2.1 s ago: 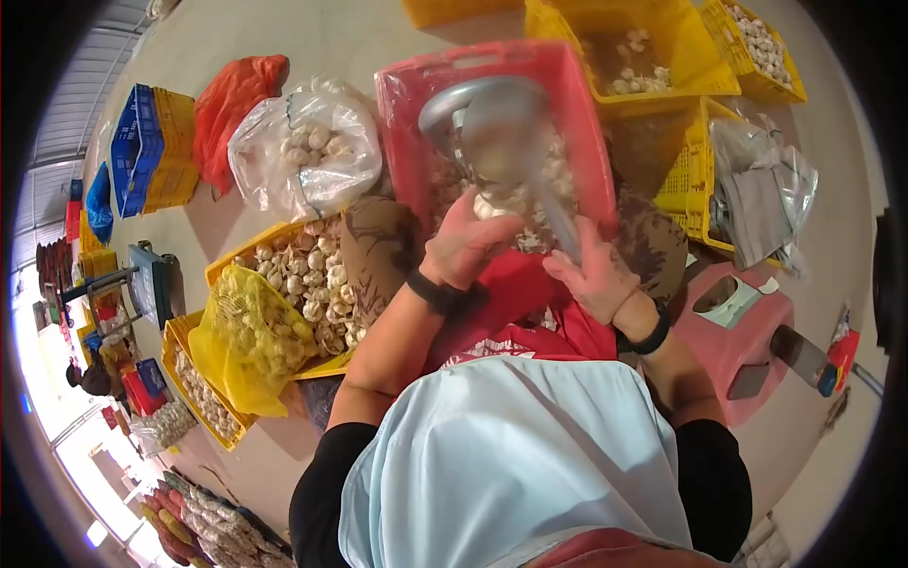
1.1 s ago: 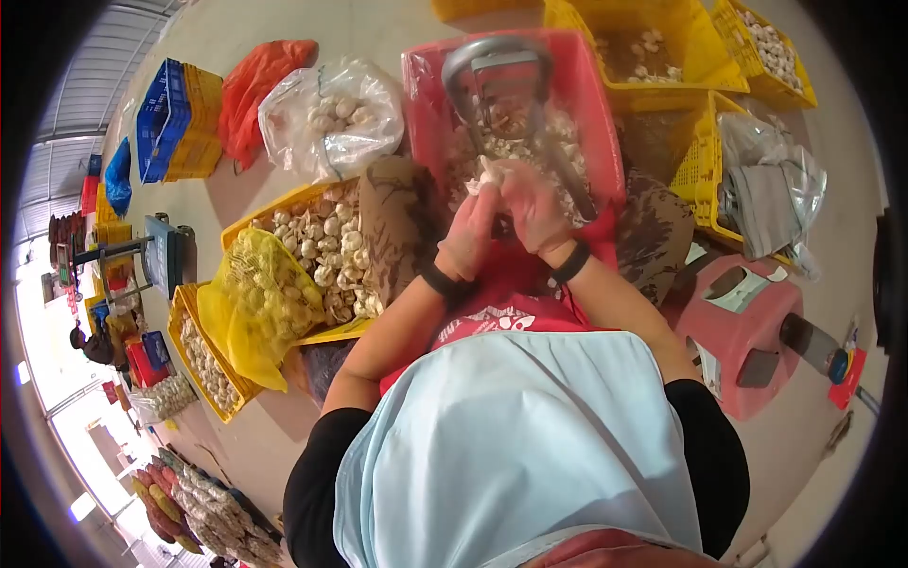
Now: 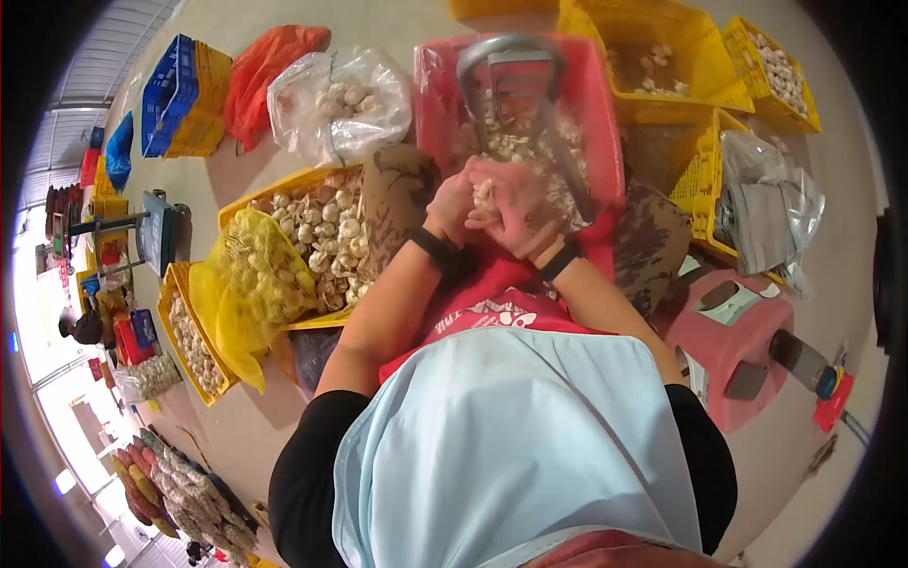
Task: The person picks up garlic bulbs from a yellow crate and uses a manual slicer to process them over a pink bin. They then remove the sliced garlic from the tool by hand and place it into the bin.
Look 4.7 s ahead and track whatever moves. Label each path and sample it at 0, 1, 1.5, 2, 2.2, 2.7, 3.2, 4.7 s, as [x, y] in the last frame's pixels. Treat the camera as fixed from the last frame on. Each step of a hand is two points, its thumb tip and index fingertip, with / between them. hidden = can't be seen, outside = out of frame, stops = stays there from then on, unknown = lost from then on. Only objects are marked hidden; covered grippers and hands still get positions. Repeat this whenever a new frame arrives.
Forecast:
white garlic bulb: [485, 195] [501, 160] [496, 174] [495, 196] [516, 188] [497, 199] [493, 205] [512, 189]
metal slicer lever handle: [566, 166] [566, 143] [565, 162] stops
left hand: [485, 178]/[491, 181] [514, 186]/[517, 136] [483, 152]/[502, 149] [483, 170]/[484, 180] [488, 179]/[486, 160] [503, 200]/[492, 175] [472, 175]/[492, 190] [495, 191]/[495, 175]
right hand: [469, 216]/[481, 178] [580, 200]/[579, 191] [536, 195]/[560, 157] [511, 181]/[503, 181] [528, 173]/[521, 180] [503, 182]/[494, 178] [498, 180]/[496, 172] [522, 181]/[518, 160]

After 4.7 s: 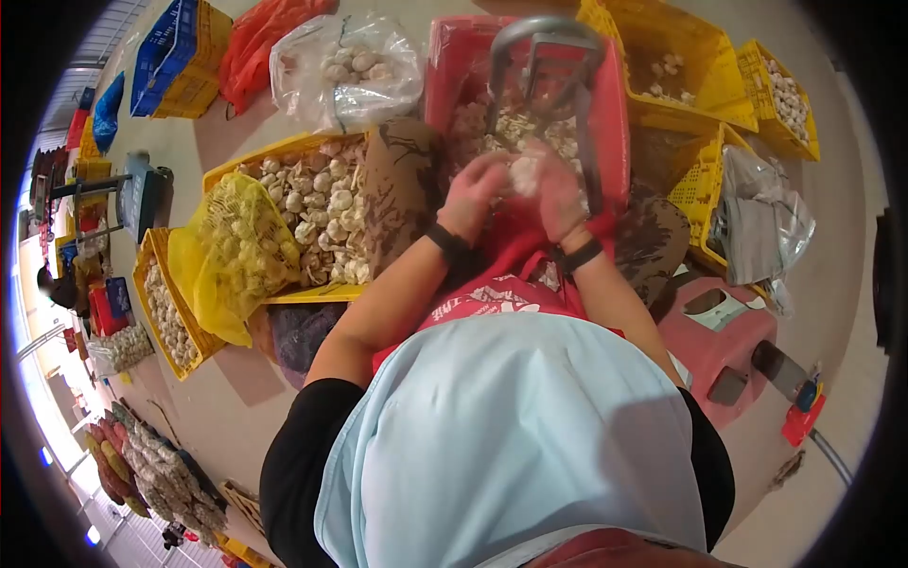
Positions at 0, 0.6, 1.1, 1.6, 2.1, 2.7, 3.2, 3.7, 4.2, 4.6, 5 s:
white garlic bulb: [526, 173] [481, 167] hidden hidden hidden hidden hidden hidden hidden hidden hidden
white garlic bulb: hidden hidden hidden hidden [299, 175] [524, 150] [535, 136] [541, 142] [519, 165] [500, 140] [525, 144]
left hand: [511, 173]/[510, 158] [459, 143]/[497, 159] [317, 85]/[328, 94] [356, 203]/[344, 192] [282, 178]/[300, 161] [542, 168]/[540, 134] [556, 146]/[557, 126] [559, 152]/[558, 129] [515, 133]/[529, 155] [515, 121]/[513, 138] [515, 120]/[523, 129]
right hand: [538, 167]/[533, 145] [503, 177]/[498, 148] [518, 185]/[520, 165] [512, 202]/[515, 180] [532, 202]/[532, 175] [593, 200]/[602, 180] [586, 210]/[601, 181] [573, 187]/[588, 166] [586, 204]/[595, 191] [587, 207]/[595, 194] [582, 203]/[590, 187]

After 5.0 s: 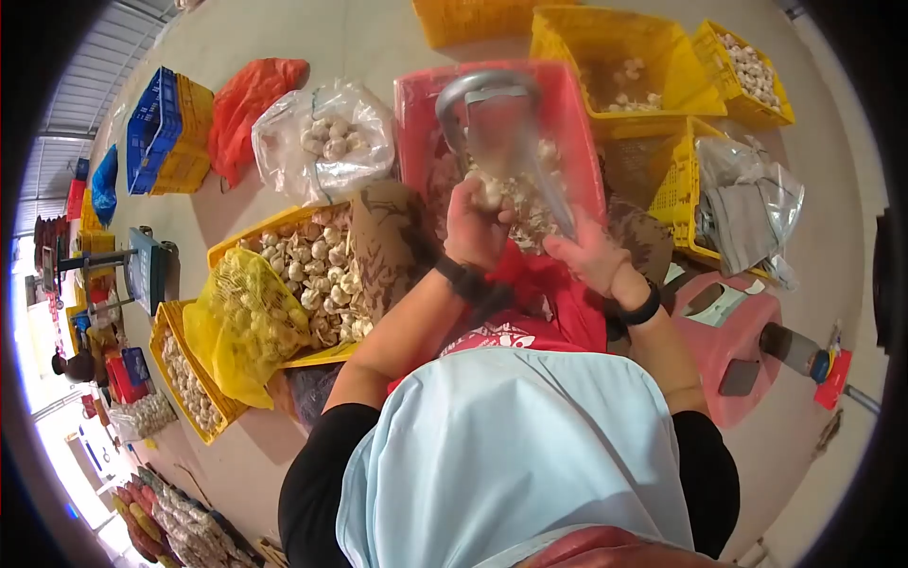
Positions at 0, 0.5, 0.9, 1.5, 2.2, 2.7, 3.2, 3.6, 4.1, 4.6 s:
white garlic bulb: [488, 196] [482, 223] [486, 244] [480, 243] [473, 241] [492, 230] [461, 225] [455, 217] [414, 194] hidden
left hand: [474, 175]/[484, 181] [452, 192]/[489, 197] [474, 215]/[489, 217] [464, 219]/[490, 235] [455, 214]/[469, 219] [488, 240]/[486, 210] [450, 216]/[481, 218] [431, 212]/[469, 211] [381, 185]/[425, 182] [318, 254]/[314, 248]
right hand: [549, 241]/[557, 223] [513, 240]/[533, 190] [499, 243]/[496, 238] [490, 239]/[485, 230] [475, 253]/[473, 224] [509, 224]/[493, 212] [495, 224]/[494, 199] [475, 243]/[473, 242] [479, 244]/[473, 239] [506, 257]/[506, 250]

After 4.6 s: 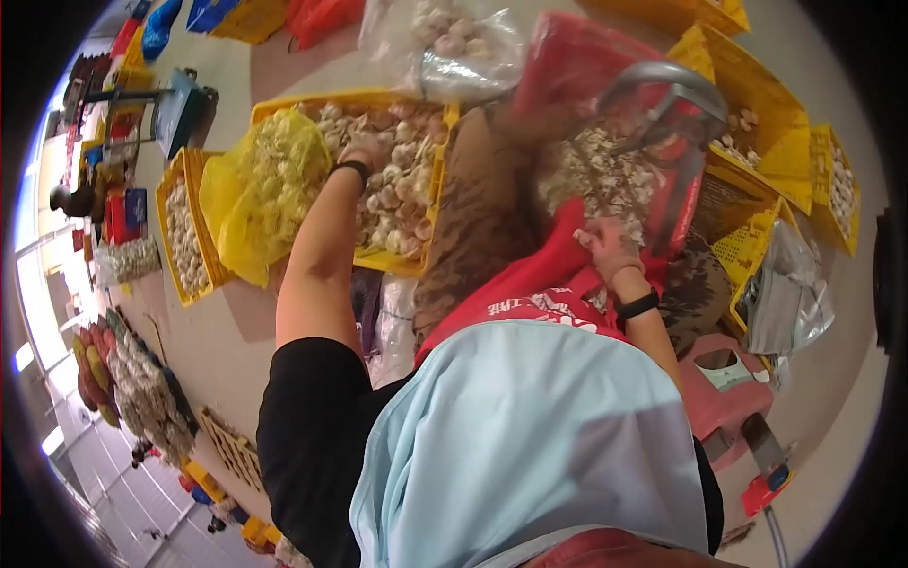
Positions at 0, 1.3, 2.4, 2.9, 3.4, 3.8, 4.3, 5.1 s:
white garlic bulb: hidden [584, 192] [631, 171] [594, 216] [590, 216] [589, 204] [602, 197] [640, 187]
left hand: [385, 146]/[381, 138] [587, 199]/[601, 188] [637, 188]/[638, 188] [594, 226]/[596, 198] [592, 172]/[593, 193] [580, 177]/[584, 199] [600, 198]/[597, 173] [644, 212]/[656, 171]
right hand: [588, 237]/[589, 229] [603, 197]/[612, 181] [657, 214]/[676, 190] [600, 232]/[612, 197] [583, 223]/[609, 197] [606, 205]/[603, 194] [615, 206]/[612, 187] [667, 240]/[675, 228]

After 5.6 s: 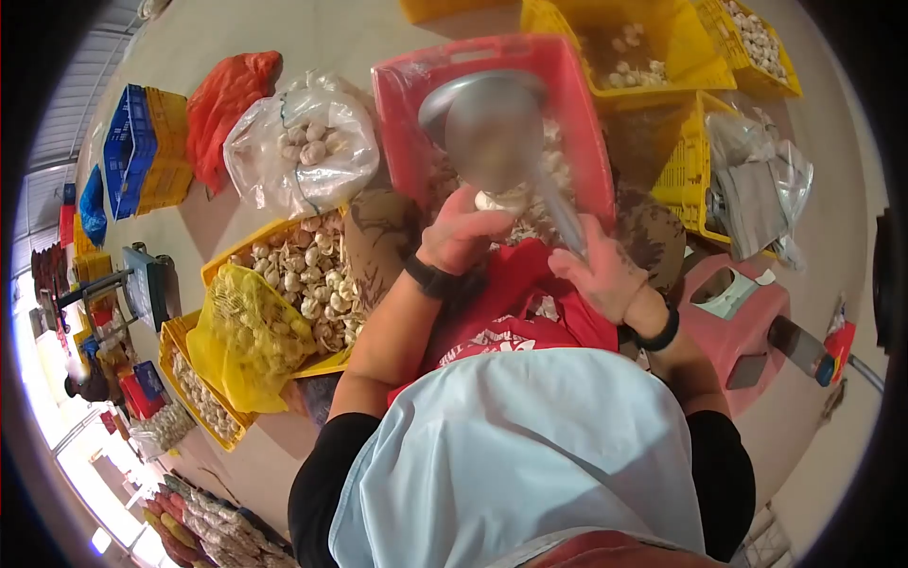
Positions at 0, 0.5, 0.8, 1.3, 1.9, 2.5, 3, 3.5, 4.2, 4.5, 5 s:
white garlic bulb: [498, 202] [487, 212] [486, 249] [494, 243] [489, 253] [496, 253] [469, 242] [305, 166] hidden hidden hidden
left hand: [508, 217]/[520, 179] [494, 223]/[499, 190] [493, 241]/[480, 200] [469, 230]/[492, 241] [476, 234]/[491, 241] [504, 269]/[505, 233] [443, 233]/[484, 241] [288, 171]/[303, 153] [350, 238]/[335, 225] [347, 229]/[338, 213] [355, 285]/[341, 211]
right hand: [558, 254]/[570, 230] [543, 225]/[559, 187] [477, 280]/[480, 227] [509, 225]/[498, 225] [495, 250]/[483, 230] [519, 222]/[509, 225] [488, 260]/[481, 251] [519, 251]/[511, 246] [499, 260]/[493, 237] [491, 264]/[483, 241] [543, 235]/[564, 196]

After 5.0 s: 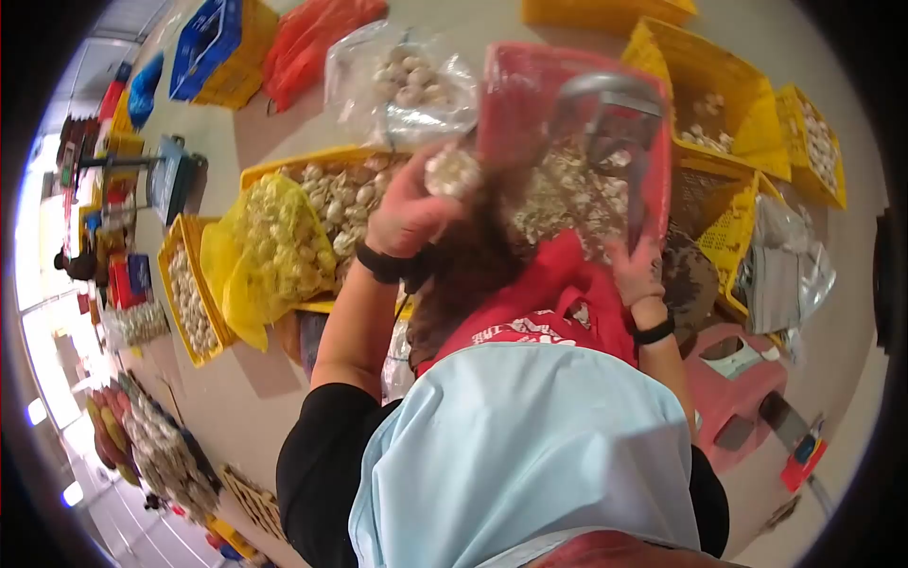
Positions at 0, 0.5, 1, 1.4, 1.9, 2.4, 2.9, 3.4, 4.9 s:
white garlic bulb: [451, 172] [589, 191] [599, 186] [607, 184] [592, 230] [586, 227] [576, 221] [578, 202] [571, 251]
metal slicer lever handle: [638, 203] [636, 211] [641, 220] [628, 221] [640, 214] [640, 214] [640, 214] [648, 197] [637, 216]
left hand: [458, 206]/[459, 139] [601, 215]/[606, 173] [613, 197]/[610, 175] [622, 192]/[619, 177] [593, 234]/[603, 223] [578, 229]/[584, 231] [574, 213]/[585, 217] [590, 210]/[598, 207] [579, 268]/[579, 221]
right hand: [615, 236]/[640, 210] [627, 254]/[644, 230] [631, 265]/[651, 236] [619, 248]/[634, 227] [592, 257]/[615, 215] [613, 227]/[592, 219] [646, 230]/[668, 199] [641, 242]/[646, 230] [585, 244]/[579, 240]

